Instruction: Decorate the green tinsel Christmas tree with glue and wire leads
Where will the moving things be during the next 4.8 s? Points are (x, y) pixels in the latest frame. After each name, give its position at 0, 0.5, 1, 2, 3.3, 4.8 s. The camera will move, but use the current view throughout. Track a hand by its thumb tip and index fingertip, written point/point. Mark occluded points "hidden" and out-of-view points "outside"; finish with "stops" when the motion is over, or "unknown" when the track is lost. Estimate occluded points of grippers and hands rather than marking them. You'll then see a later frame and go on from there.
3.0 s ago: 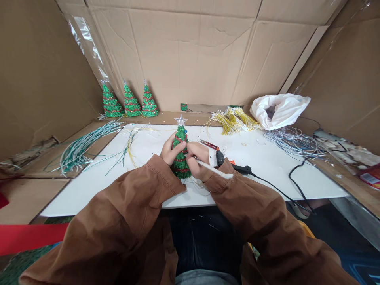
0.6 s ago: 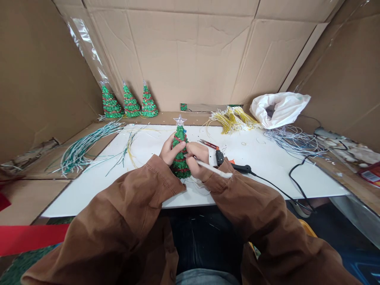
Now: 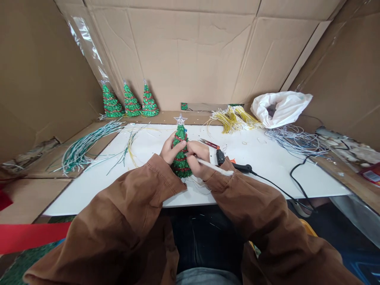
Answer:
long silver tweezers: (214, 167) (222, 158) (211, 139) hidden hidden hidden
left hand: (187, 142)/(185, 140) (187, 140)/(185, 138) (175, 134)/(184, 139) (179, 133)/(182, 135) (181, 136)/(182, 136) (178, 132)/(180, 136)
right hand: (192, 156)/(198, 159) (198, 146)/(202, 153) (197, 137)/(199, 136) (183, 146)/(179, 134) (182, 149)/(179, 134) (194, 153)/(191, 153)

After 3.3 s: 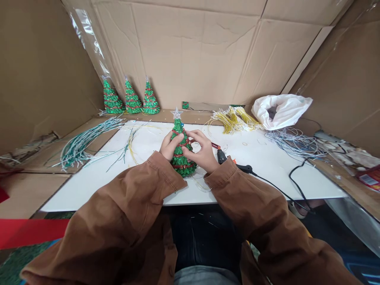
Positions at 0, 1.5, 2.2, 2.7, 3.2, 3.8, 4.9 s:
long silver tweezers: hidden hidden (205, 132) (203, 136) (205, 129) (203, 135) (200, 142)
right hand: (184, 148)/(181, 133) (195, 152)/(192, 152) (191, 140)/(184, 142) (189, 141)/(182, 146) (191, 139)/(184, 144) (190, 142)/(184, 146) (188, 144)/(182, 148)

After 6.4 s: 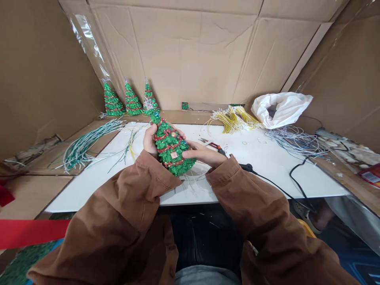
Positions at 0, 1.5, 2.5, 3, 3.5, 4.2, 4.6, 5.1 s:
green tinsel Christmas tree with star: (170, 146) (176, 137) (178, 149) (177, 150) (176, 150) (178, 148) (179, 151) (178, 152)
red-handled thread snips: (212, 145) (212, 145) (212, 145) (212, 145) (207, 143) (197, 140) (194, 150) (186, 155)
left hand: (159, 121)/(175, 130) (165, 122)/(179, 124) (175, 132)/(181, 135) (178, 134)/(183, 137) (179, 135)/(183, 138) (173, 134)/(185, 142) (169, 133)/(187, 144) (167, 132)/(186, 144)
right hand: (181, 152)/(170, 147) (177, 154)/(186, 130) (227, 118)/(222, 118) (212, 147)/(215, 142) unknown

